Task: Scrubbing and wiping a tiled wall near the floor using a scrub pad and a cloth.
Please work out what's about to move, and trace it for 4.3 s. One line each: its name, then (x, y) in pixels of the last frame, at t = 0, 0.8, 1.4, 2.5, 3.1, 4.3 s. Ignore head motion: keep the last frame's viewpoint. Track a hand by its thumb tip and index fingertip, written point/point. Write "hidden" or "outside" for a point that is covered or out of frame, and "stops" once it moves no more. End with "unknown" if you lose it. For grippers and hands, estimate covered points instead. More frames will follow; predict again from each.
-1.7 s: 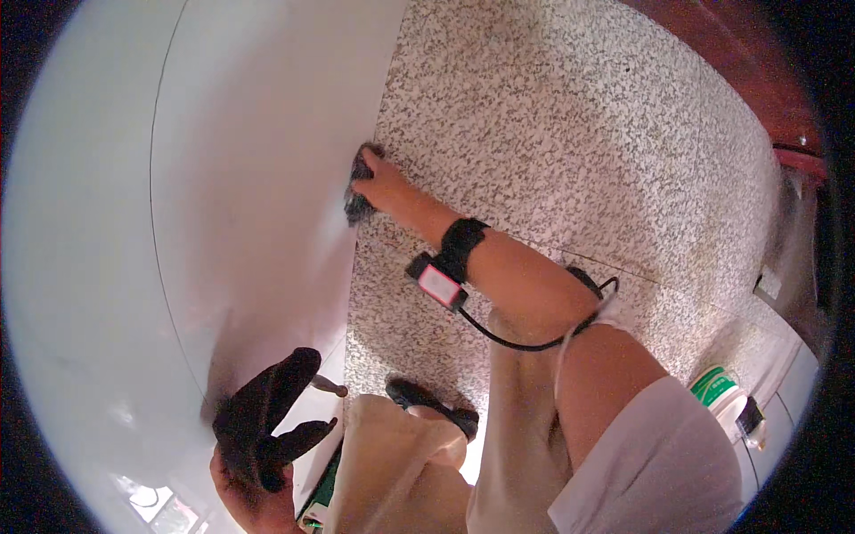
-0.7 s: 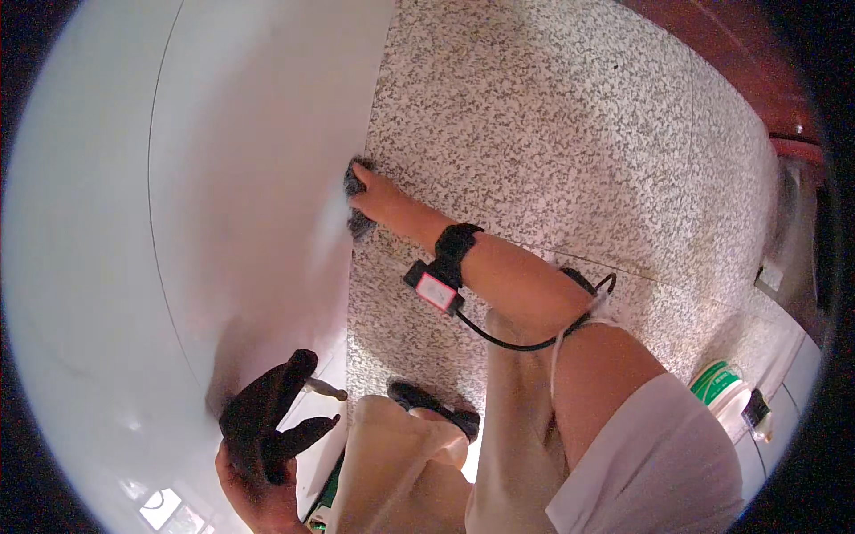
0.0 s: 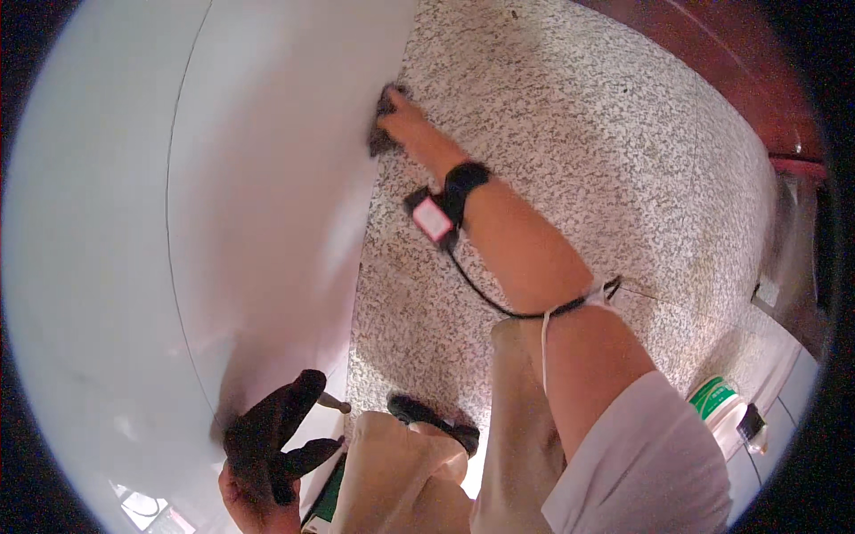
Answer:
steel wool scrub pad: (385, 117) (387, 108) (390, 115) (396, 102) (396, 118) (317, 37)
left hand: (227, 469)/(241, 451) (232, 457)/(248, 440) (231, 460)/(247, 439) (232, 456)/(248, 436) (235, 456)/(253, 438) (259, 457)/(264, 437)
right hand: (376, 124)/(385, 94) (378, 112)/(387, 88) (383, 113)/(392, 82) (383, 111)/(391, 85) (384, 114)/(393, 89) (299, 53)/(302, 14)

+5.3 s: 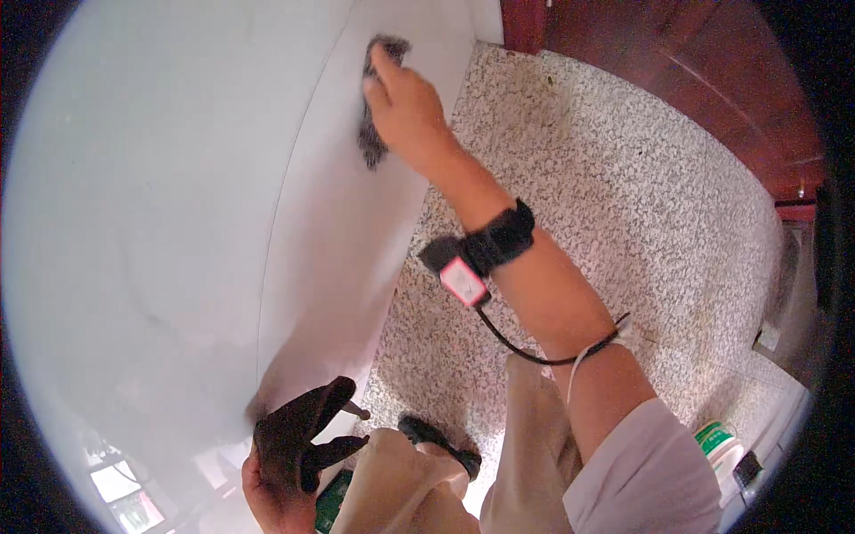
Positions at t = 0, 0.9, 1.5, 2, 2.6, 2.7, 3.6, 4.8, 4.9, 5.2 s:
steel wool scrub pad: (377, 96) (386, 72) (307, 191) (326, 182) (337, 254) (303, 256) (44, 344) hidden hidden hidden
dark brown cloth: (299, 434) (307, 431) (305, 433) (300, 436) (275, 466) (271, 472) (275, 446) (291, 416) stops
left hand: (258, 454)/(273, 438) (266, 449)/(285, 428) (259, 445)/(277, 426) (254, 452)/(274, 435) (262, 489)/(251, 464) (249, 483)/(245, 460) (247, 454)/(246, 437) (261, 422)/(265, 404) stops
right hand: (365, 96)/(374, 60) (382, 116)/(374, 74) (331, 207)/(316, 165) (331, 218)/(332, 186) (314, 240)/(322, 210) (273, 244)/(286, 239) unknown

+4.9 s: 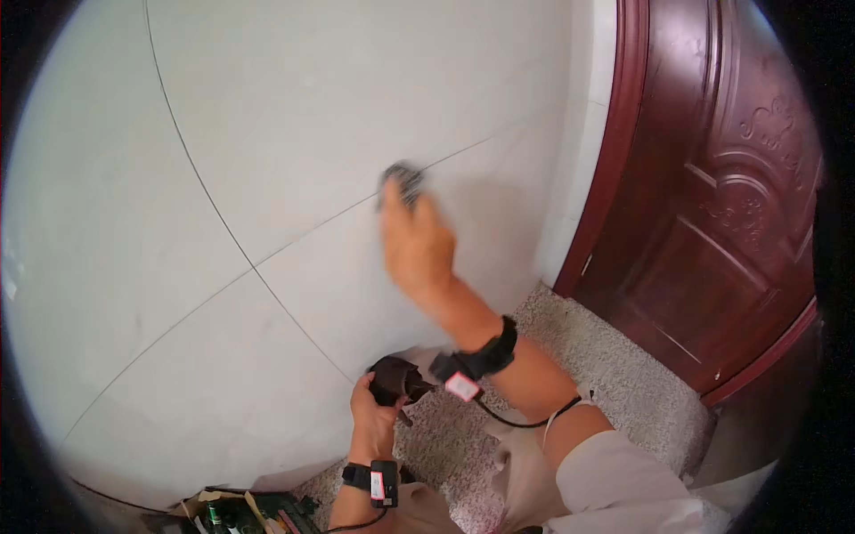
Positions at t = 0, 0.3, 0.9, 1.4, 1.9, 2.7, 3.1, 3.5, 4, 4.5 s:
steel wool scrub pad: (402, 188) (444, 170) (430, 183) (445, 176) (417, 178) (333, 244) (329, 258) (355, 258) (358, 257) (373, 255)
dark brown cloth: (395, 380) (400, 379) (400, 380) (400, 378) (399, 379) (379, 388) stops
left hand: (370, 373)/(376, 368) (375, 372)/(382, 366) (375, 373)/(383, 368) (374, 372)/(384, 366) (375, 371)/(382, 366) (351, 384)/(364, 377) (347, 388)/(355, 382) stops
right hand: (387, 216)/(391, 181) (421, 187)/(436, 153) (430, 181)/(440, 141) (434, 169)/(440, 154) (415, 167)/(421, 153) (335, 255)/(329, 243) (338, 254)/(339, 239) (353, 249)/(357, 235) (353, 245)/(357, 230) (360, 245)/(366, 230)

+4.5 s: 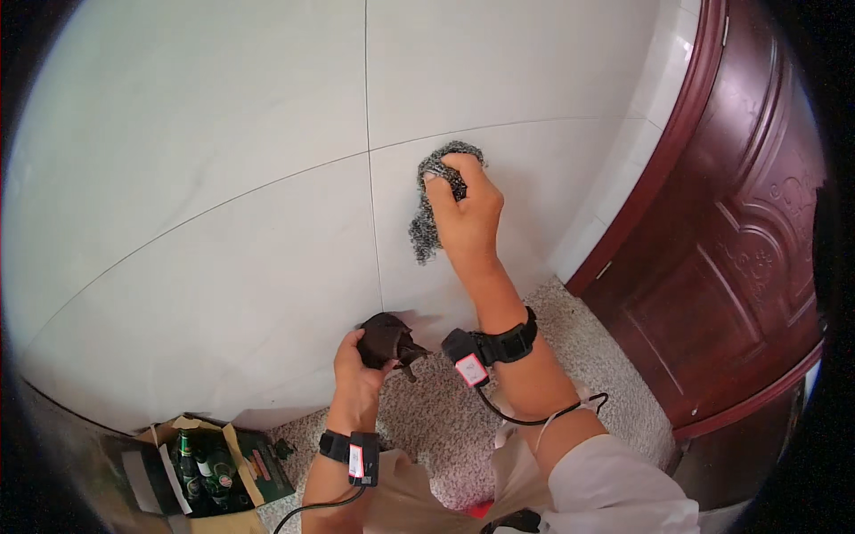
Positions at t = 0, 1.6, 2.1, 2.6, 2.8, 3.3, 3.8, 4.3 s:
steel wool scrub pad: (438, 191) (498, 182) (505, 168) (402, 220) (408, 302) (386, 306) (415, 306) (451, 307)
dark brown cloth: (386, 340) (385, 338) (382, 340) (363, 346) (358, 347) (343, 350) (335, 356) (323, 356)
left hand: (356, 333)/(369, 326) (357, 329)/(365, 324) (352, 331)/(363, 325) (336, 338)/(348, 331) (330, 339)/(339, 333) (319, 343)/(330, 334) (304, 349)/(316, 338) (296, 346)/(305, 339)
right hand: (428, 178)/(437, 165) (495, 164)/(501, 154) (506, 141)/(512, 131) (391, 243)/(392, 223) (405, 312)/(403, 300) (391, 316)/(387, 306) (409, 310)/(417, 297) (460, 296)/(468, 293)

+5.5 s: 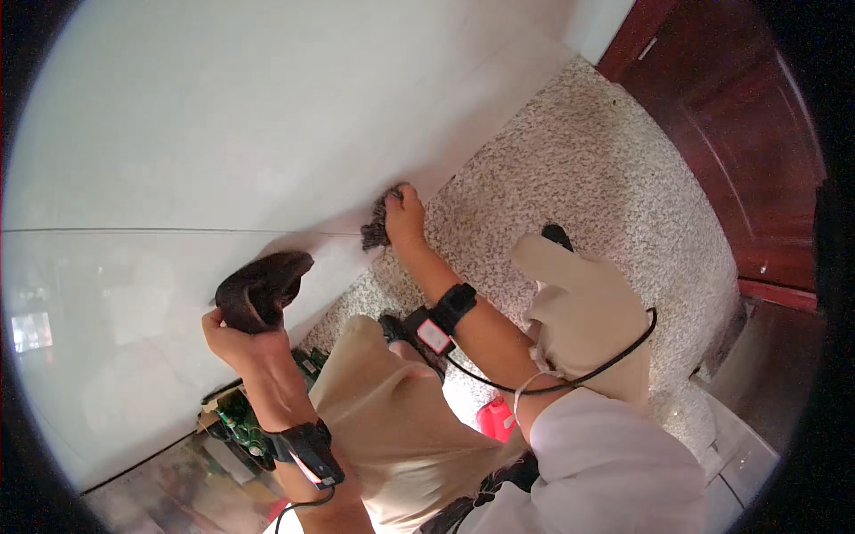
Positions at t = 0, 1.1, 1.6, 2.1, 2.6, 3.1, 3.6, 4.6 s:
steel wool scrub pad: (382, 216) (328, 245) (357, 228) (329, 246) (389, 195) (395, 190) (382, 185) (351, 222)
right hand: (397, 195)/(404, 187) (329, 236)/(336, 220) (357, 207)/(363, 194) (325, 243)/(329, 226) (395, 169)/(409, 155) (394, 166)/(403, 151) (378, 166)/(387, 149) (354, 207)/(358, 191)

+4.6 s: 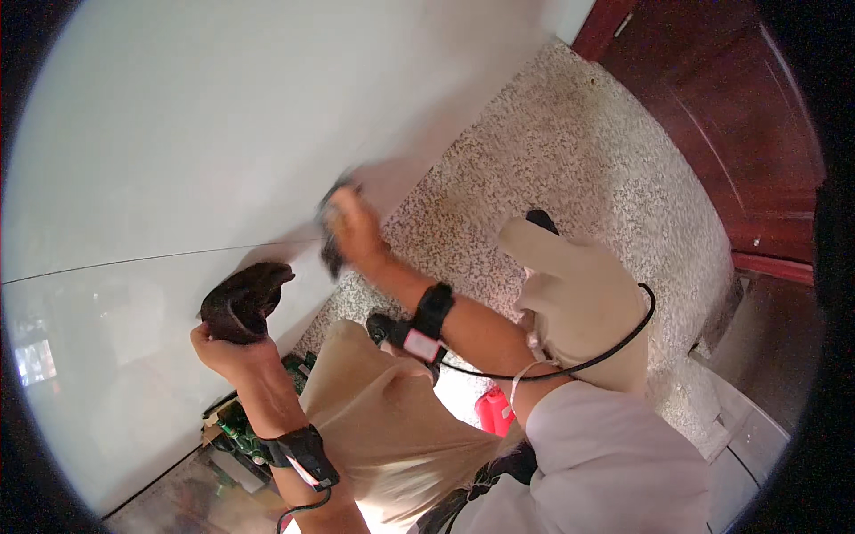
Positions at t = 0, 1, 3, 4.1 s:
steel wool scrub pad: (334, 223) (341, 252) (409, 197) (359, 265)
dark brown cloth: (243, 302) (242, 305) (244, 309) (272, 287)
left hand: (209, 315)/(216, 290) (206, 318)/(214, 297) (192, 332)/(201, 310) (232, 298)/(244, 276)
right hand: (336, 208)/(339, 192) (350, 232)/(354, 225) (391, 206)/(390, 194) (365, 255)/(362, 239)

